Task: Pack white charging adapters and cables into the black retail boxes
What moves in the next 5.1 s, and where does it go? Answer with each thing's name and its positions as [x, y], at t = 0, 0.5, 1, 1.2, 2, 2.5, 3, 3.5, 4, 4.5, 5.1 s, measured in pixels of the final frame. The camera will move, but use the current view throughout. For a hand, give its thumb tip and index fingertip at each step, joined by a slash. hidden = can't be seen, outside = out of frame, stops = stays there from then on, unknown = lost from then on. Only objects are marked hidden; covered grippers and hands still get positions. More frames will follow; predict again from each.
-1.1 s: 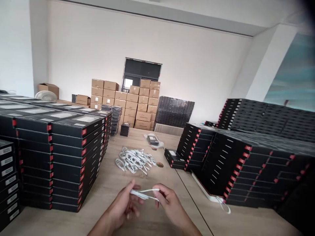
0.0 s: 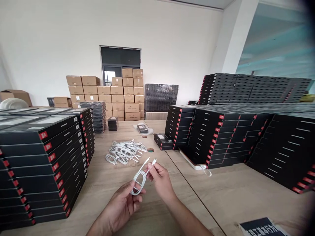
coiled white charging cable: [139, 182] [136, 178] [138, 181] [135, 181] [135, 182] [131, 179] [131, 180] [151, 186] stops
black retail box: [163, 139] [163, 139] [163, 139] [163, 139] [163, 139] [163, 139] [163, 139] [163, 139] [158, 139] [115, 178] [113, 181]
left hand: [136, 180]/[139, 186] [133, 179]/[135, 187] [136, 180]/[138, 192] [138, 185]/[136, 191] [138, 190]/[137, 190] [135, 179]/[135, 186] [136, 179]/[135, 185] [131, 181]/[129, 188] [130, 182]/[129, 186] [113, 168]/[113, 163] [124, 186]/[119, 161]
right hand: [149, 163]/[145, 168] [146, 166]/[143, 166] [146, 170]/[142, 164] [144, 171]/[141, 174] [137, 172]/[139, 179] [137, 175]/[136, 171] [140, 169]/[139, 170] [144, 167]/[144, 169] [160, 145]/[158, 140] [124, 199]/[124, 172] [134, 182]/[131, 168]

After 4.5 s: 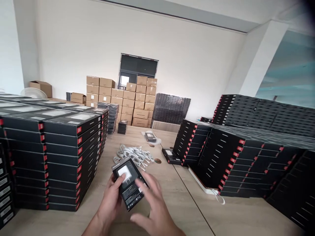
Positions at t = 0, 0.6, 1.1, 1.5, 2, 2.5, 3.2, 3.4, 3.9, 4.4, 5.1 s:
black retail box: [129, 184] [129, 186] [133, 200] [133, 194] [127, 194] [102, 205] stops
clear plastic tray: hidden hidden hidden [145, 192] [155, 185] [145, 210] [149, 209] [149, 208] [147, 206] [149, 208] [149, 210]
white charging adapter: [125, 174] hidden hidden hidden [159, 180] [148, 194] [148, 191] [147, 189] [147, 190] [151, 191] [146, 191]
left hand: [126, 173]/[125, 168] [134, 194]/[133, 168] [133, 213]/[149, 185] [133, 200]/[141, 173] [135, 196]/[140, 174] [137, 184]/[137, 181] [147, 193]/[147, 190] [145, 191]/[146, 189] [147, 193]/[148, 186] [145, 190]/[145, 181] [143, 192]/[148, 192]
right hand: [135, 207]/[137, 179] [146, 192]/[143, 177] [151, 205]/[145, 193] [155, 191]/[148, 183] [168, 178]/[171, 180] [157, 181]/[156, 182] [146, 201]/[144, 182] [147, 200]/[145, 182] [149, 199]/[146, 180] [156, 199]/[154, 186] [154, 202]/[151, 190]

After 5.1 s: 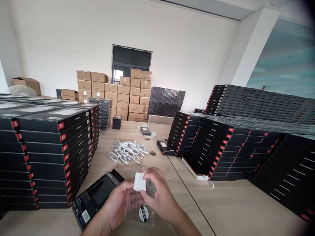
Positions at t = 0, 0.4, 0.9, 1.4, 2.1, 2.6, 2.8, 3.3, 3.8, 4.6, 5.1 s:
coiled white charging cable: hidden hidden [149, 180] [154, 185] [143, 190] [137, 189] [139, 189] [155, 194] [143, 189] [140, 186] [139, 189]
clear plastic tray: [143, 199] [140, 199] [136, 200] [141, 198] [134, 185] [132, 181] stops
white charging adapter: [140, 182] [137, 181] [134, 185] [139, 184] [130, 173] [127, 170] [130, 169] [128, 172] [129, 171] stops
left hand: [136, 183]/[142, 183] [138, 181]/[139, 179] [137, 182]/[135, 182] [137, 182]/[126, 171] [131, 174]/[127, 170] [135, 176]/[132, 171] [135, 175]/[132, 168] [136, 176]/[134, 174] [140, 180]/[135, 171] [140, 186]/[137, 170] [140, 184]/[136, 171]
right hand: [148, 191]/[144, 181] [141, 190]/[137, 181] [147, 182]/[148, 174] [156, 165]/[154, 174] [148, 173]/[142, 172] [137, 180]/[133, 177] [141, 176]/[137, 172] [162, 165]/[157, 181] [147, 173]/[144, 163] [144, 184]/[140, 171] [141, 178]/[137, 174]

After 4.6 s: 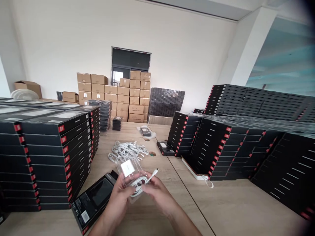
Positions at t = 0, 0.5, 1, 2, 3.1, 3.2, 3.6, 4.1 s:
coiled white charging cable: [138, 186] [137, 189] [136, 186] [141, 201] [132, 198] [133, 196] [134, 197] [135, 188]
clear plastic tray: [132, 179] [131, 180] [130, 177] [137, 188] [130, 188] [130, 186] [132, 186] [135, 178]
white charging adapter: [127, 168] [127, 169] [126, 166] [135, 177] [127, 173] [127, 172] [127, 174] [133, 166]
left hand: [138, 186]/[135, 170] [138, 183]/[135, 171] [135, 181]/[131, 165] [144, 191]/[141, 174] [132, 188]/[132, 169] [131, 188]/[132, 169] [130, 191]/[133, 170] [137, 192]/[136, 182]
right hand: [142, 184]/[138, 171] [140, 178]/[136, 174] [146, 173]/[145, 169] [146, 176]/[140, 174] [140, 188]/[134, 168] [140, 185]/[134, 169] [143, 182]/[141, 166] [140, 187]/[139, 174]

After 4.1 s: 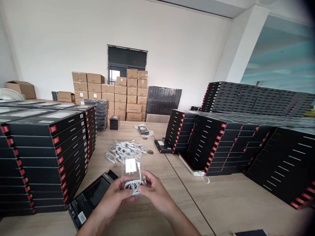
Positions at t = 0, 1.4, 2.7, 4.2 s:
coiled white charging cable: [133, 187] [133, 167] [143, 193] [141, 191]
black retail box: [92, 199] [110, 190] [115, 192] [135, 190]
clear plastic tray: [132, 177] [142, 164] [143, 184] hidden
white charging adapter: [130, 165] [149, 161] [146, 179] [132, 190]
left hand: [135, 190]/[134, 181] [124, 188]/[125, 163] [128, 203]/[132, 167] [124, 182]/[125, 179]
right hand: [137, 185]/[137, 173] [156, 166]/[158, 157] [141, 194]/[137, 177] [147, 179]/[149, 179]

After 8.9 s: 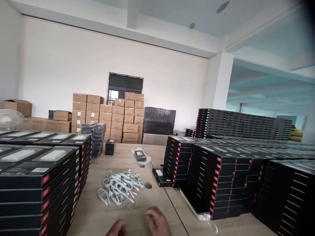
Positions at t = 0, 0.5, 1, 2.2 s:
black retail box: [161, 176] [156, 179] [154, 179] outside
right hand: [147, 214]/[144, 215] [156, 184]/[161, 182] [153, 183]/[158, 182] outside/[120, 231]

